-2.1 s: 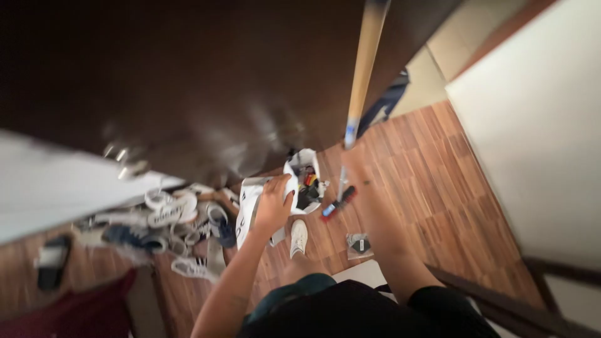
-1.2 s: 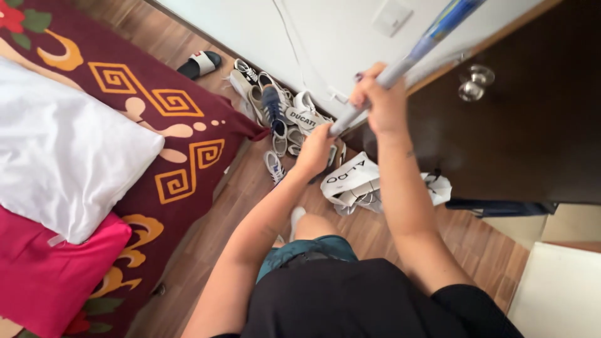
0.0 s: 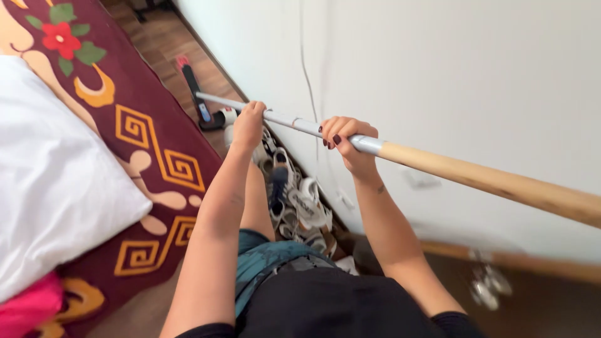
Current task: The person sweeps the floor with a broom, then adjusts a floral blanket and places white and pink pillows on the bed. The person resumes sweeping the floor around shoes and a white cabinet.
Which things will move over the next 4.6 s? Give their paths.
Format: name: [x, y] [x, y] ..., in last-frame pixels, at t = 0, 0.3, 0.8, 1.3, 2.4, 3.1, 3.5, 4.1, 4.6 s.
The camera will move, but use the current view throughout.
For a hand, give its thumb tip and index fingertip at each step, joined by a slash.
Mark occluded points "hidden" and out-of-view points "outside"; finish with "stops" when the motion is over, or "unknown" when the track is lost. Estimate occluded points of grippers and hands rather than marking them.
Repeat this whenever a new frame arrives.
long-handled broom: [305, 127] [205, 39] outside outside outside outside outside outside outside
left hand: [257, 120]/[262, 113] [197, 64]/[198, 52] outside outside outside outside outside outside outside
right hand: [333, 135]/[341, 148] [191, 15]/[205, 24] outside outside outside outside outside outside outside

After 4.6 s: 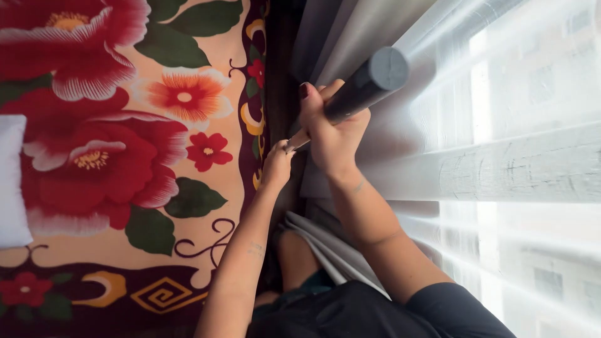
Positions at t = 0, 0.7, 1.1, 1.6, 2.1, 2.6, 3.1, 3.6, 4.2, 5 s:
long-handled broom: [293, 145] outside outside outside outside outside outside outside [325, 30] [312, 141]
left hand: [293, 151]/[289, 145] [322, 19]/[320, 21] outside outside outside outside outside [302, 25]/[305, 20] [321, 54]/[323, 49] [311, 152]/[312, 144]
right hand: [307, 86]/[312, 118] outside outside outside outside outside outside outside outside [346, 88]/[348, 97]

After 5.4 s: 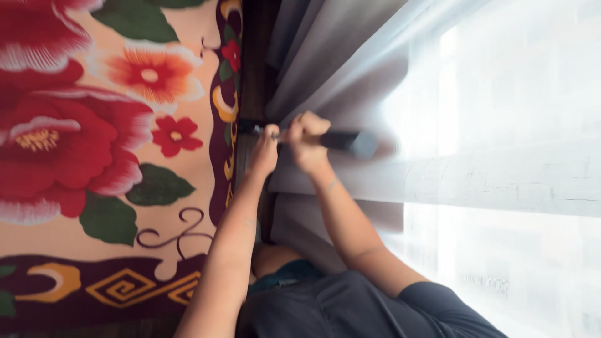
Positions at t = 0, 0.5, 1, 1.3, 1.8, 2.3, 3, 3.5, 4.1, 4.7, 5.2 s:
long-handled broom: [280, 136] [273, 177] [270, 176] [260, 218] [262, 298] [261, 285] outside outside outside outside outside
left hand: [275, 141]/[277, 131] [281, 179]/[277, 169] [273, 177]/[275, 170] [264, 216]/[269, 204] [265, 286]/[271, 278] [263, 258]/[272, 256] outside outside outside outside outside
right hand: [294, 117]/[294, 136] [275, 166]/[279, 182] [273, 166]/[272, 187] [260, 222]/[256, 242] [263, 307]/[262, 333] outside outside outside outside outside outside

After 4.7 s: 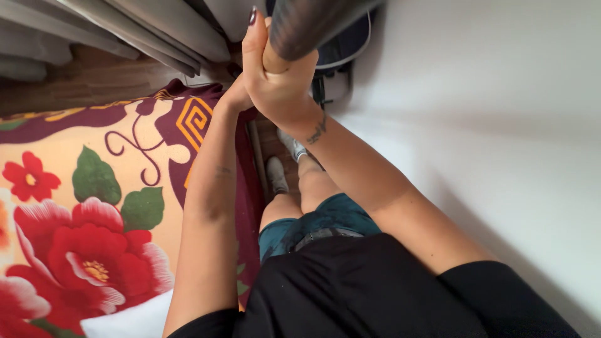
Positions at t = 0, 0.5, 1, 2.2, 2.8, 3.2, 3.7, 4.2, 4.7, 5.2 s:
long-handled broom: [274, 60] [315, 111] [292, 154] [311, 274] [340, 325] [314, 321] outside outside outside [354, 327]
left hand: [261, 88]/[268, 85] [289, 128]/[298, 127] [292, 160]/[300, 161] [309, 229]/[314, 232] [327, 271]/[338, 269] [312, 265]/[313, 262] [322, 289]/[319, 284] [317, 285]/[318, 283] [327, 313]/[320, 316] [347, 283]/[338, 284]
right hand: [254, 23]/[257, 57] [305, 112]/[306, 118] unknown

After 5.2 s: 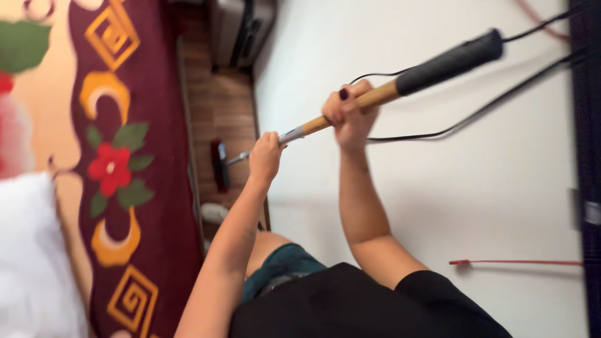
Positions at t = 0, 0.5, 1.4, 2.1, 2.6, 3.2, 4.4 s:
long-handled broom: [295, 134] [331, 133] hidden hidden hidden hidden hidden
bed with floral blanket and padded headboard: [61, 169] [61, 169] [61, 169] outside outside outside outside
left hand: [285, 146]/[276, 141] [283, 158]/[285, 137] [150, 330]/outside outside outside outside outside
right hand: [339, 91]/[347, 108] [306, 133]/[329, 132] [142, 316]/[106, 337] outside outside outside outside

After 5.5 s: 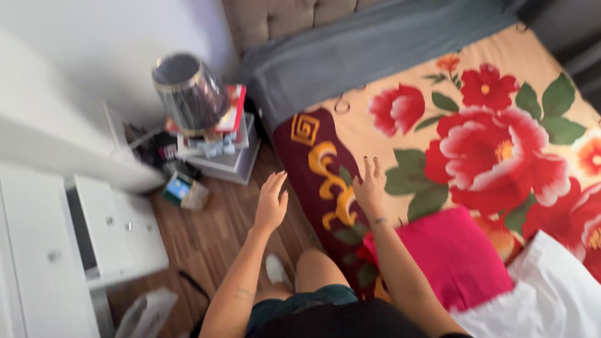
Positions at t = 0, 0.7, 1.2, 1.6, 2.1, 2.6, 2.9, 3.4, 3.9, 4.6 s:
bed with floral blanket and padded headboard: [479, 160] [479, 160] outside outside [447, 94] [462, 114] [454, 101] [455, 161] stops
left hand: [286, 191]/[286, 172] outside outside outside outside outside outside [341, 134]/[351, 116] [390, 243]/[413, 251] outside
right hand: [356, 177]/[365, 156] outside outside outside [336, 37]/[334, 15] [371, 136]/[384, 120] [340, 186]/[358, 174] [363, 215]/[391, 213] [356, 324]/outside outside

